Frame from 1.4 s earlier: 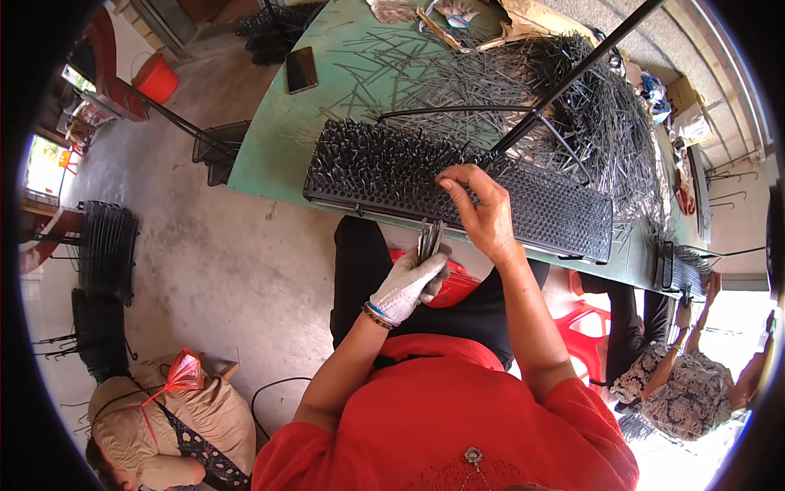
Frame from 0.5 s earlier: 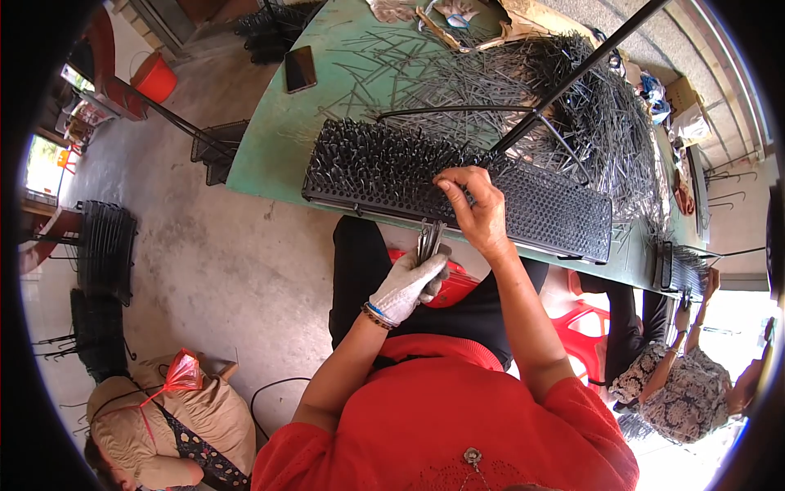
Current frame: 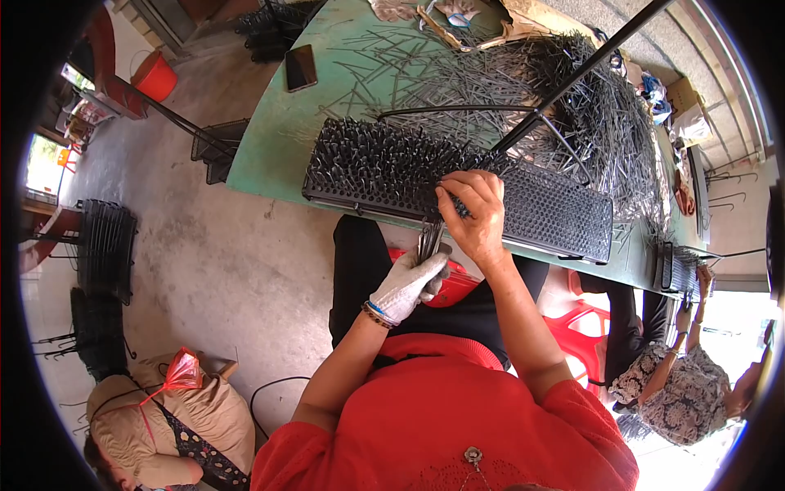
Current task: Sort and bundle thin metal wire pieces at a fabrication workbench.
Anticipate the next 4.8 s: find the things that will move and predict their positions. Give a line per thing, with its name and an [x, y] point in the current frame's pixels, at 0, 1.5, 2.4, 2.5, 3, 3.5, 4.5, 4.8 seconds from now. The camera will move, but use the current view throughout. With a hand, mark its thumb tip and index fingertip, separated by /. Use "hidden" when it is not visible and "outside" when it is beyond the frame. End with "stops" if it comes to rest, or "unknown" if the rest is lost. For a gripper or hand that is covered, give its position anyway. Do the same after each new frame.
thin metal wire piece: hidden [460, 223] [459, 177] [458, 177] hidden hidden hidden hidden
right hand: [443, 193]/[445, 186] [474, 200]/[469, 204] [469, 177]/[471, 171] [467, 180]/[469, 173] [459, 191]/[461, 184] [466, 190]/[470, 184] [455, 199]/[453, 182] [455, 199]/[455, 182]

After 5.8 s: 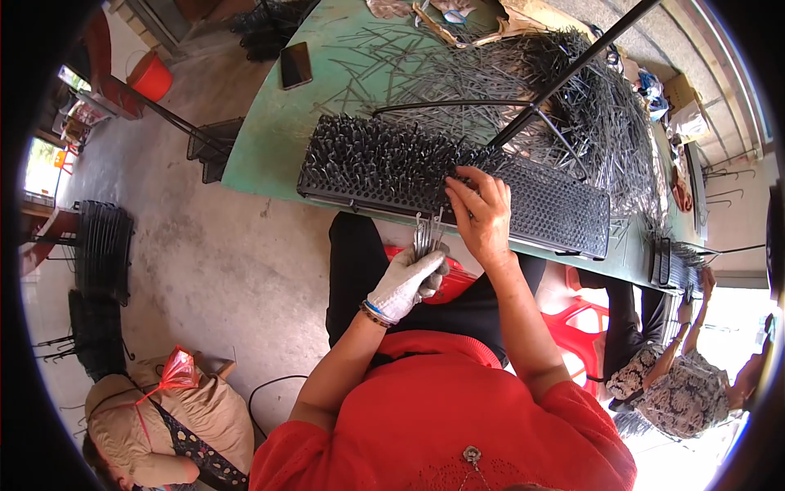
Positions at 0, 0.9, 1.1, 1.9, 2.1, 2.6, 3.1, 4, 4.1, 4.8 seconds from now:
bundle of thin metal wire pieces: [423, 241] [416, 241] [415, 242] [418, 242] [419, 242] [420, 240] [433, 246] [432, 248] [432, 248] [437, 252]
thin metal wire piece: hidden [432, 229] [443, 188] hidden hidden hidden hidden hidden hidden hidden
left hand: [439, 254]/[442, 255] [427, 257]/[437, 254] [423, 254]/[434, 251] [428, 254]/[436, 257] [430, 254]/[438, 256] [430, 252]/[438, 257] [442, 259]/[452, 260] [437, 258]/[448, 260] [438, 259]/[448, 260] [447, 264]/[450, 267]
right hand: [456, 194]/[453, 180] [436, 209]/[435, 207] [452, 175]/[456, 161] [419, 188]/[422, 177] [419, 187]/[422, 177] [424, 192]/[426, 179] [445, 211]/[445, 210] [442, 190]/[444, 184] [440, 193]/[441, 187] [438, 235]/[440, 227]

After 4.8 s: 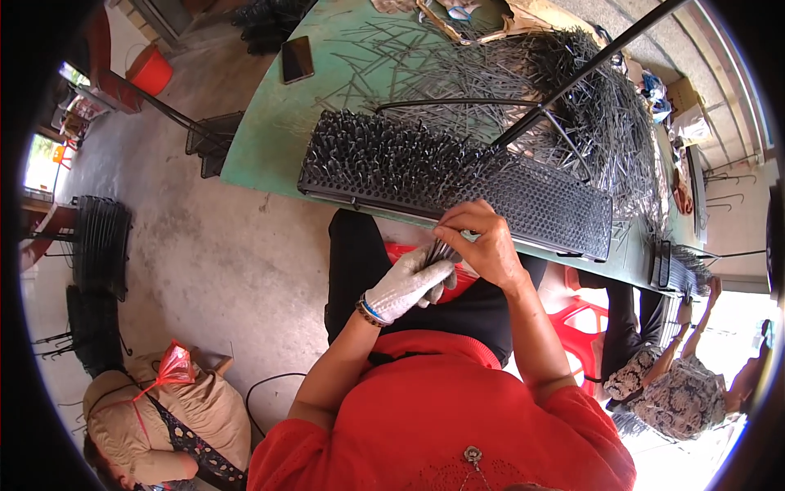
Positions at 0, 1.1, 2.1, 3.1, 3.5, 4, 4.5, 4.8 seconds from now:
bundle of thin metal wire pieces: [439, 252] [469, 181] [502, 214] [492, 232] [497, 228] [501, 223] [501, 236] [502, 235]
thin metal wire piece: hidden hidden [533, 244] [522, 157] [522, 163] hidden hidden hidden
thin metal wire piece: hidden hidden hidden hidden hidden [511, 223] [544, 157] [534, 156]
left hand: [449, 264]/[452, 267] [478, 196]/[490, 192] [512, 222]/[523, 223] [493, 244]/[497, 257] [498, 245]/[503, 256] [504, 240]/[506, 247] [504, 254]/[505, 259] [504, 250]/[506, 255]
right hand: [441, 235]/[443, 227] [503, 239]/[477, 252] [552, 252]/[546, 250] [538, 156]/[543, 148] [537, 177]/[539, 168] [523, 206]/[518, 211] [567, 156]/[567, 154] [555, 150]/[556, 149]

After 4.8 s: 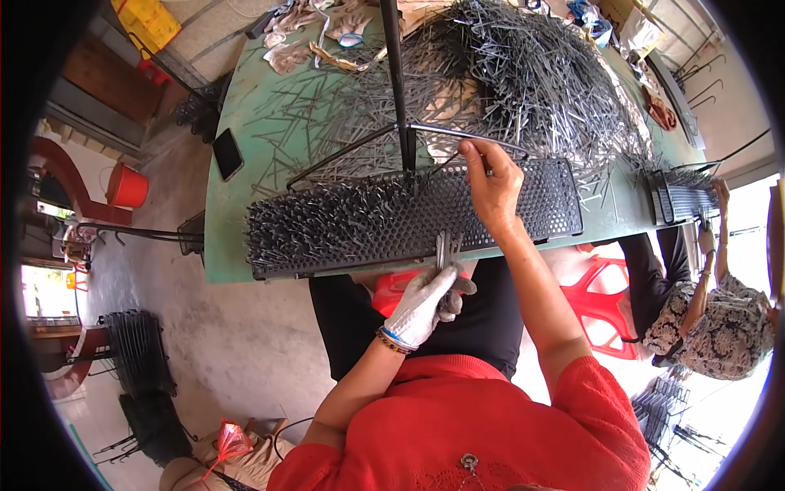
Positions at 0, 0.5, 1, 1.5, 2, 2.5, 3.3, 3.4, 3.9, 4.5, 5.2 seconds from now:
thin metal wire piece: [445, 163] [429, 171] hidden hidden hidden hidden hidden hidden hidden hidden hidden
thin metal wire piece: hidden hidden [450, 234] [466, 193] [455, 165] [453, 164] hidden hidden hidden hidden hidden
thin metal wire piece: hidden hidden hidden hidden hidden hidden [458, 235] [460, 231] [453, 167] [444, 166] hidden
left hand: [451, 270]/[458, 272] [449, 268]/[456, 271] [450, 260]/[457, 261] [451, 264]/[456, 270] [453, 271]/[460, 274] [453, 270]/[460, 273] [449, 259]/[452, 259] [446, 257]/[450, 258] [447, 264]/[452, 267] stops
right hand: [465, 147]/[468, 143] [441, 170]/[444, 162] [448, 214]/[452, 215] [481, 165]/[479, 171] [474, 149]/[473, 145] [469, 151]/[471, 144] [461, 212]/[462, 215] [467, 207]/[467, 210] [468, 160]/[471, 153] [456, 162]/[459, 155] [454, 161]/[455, 151]

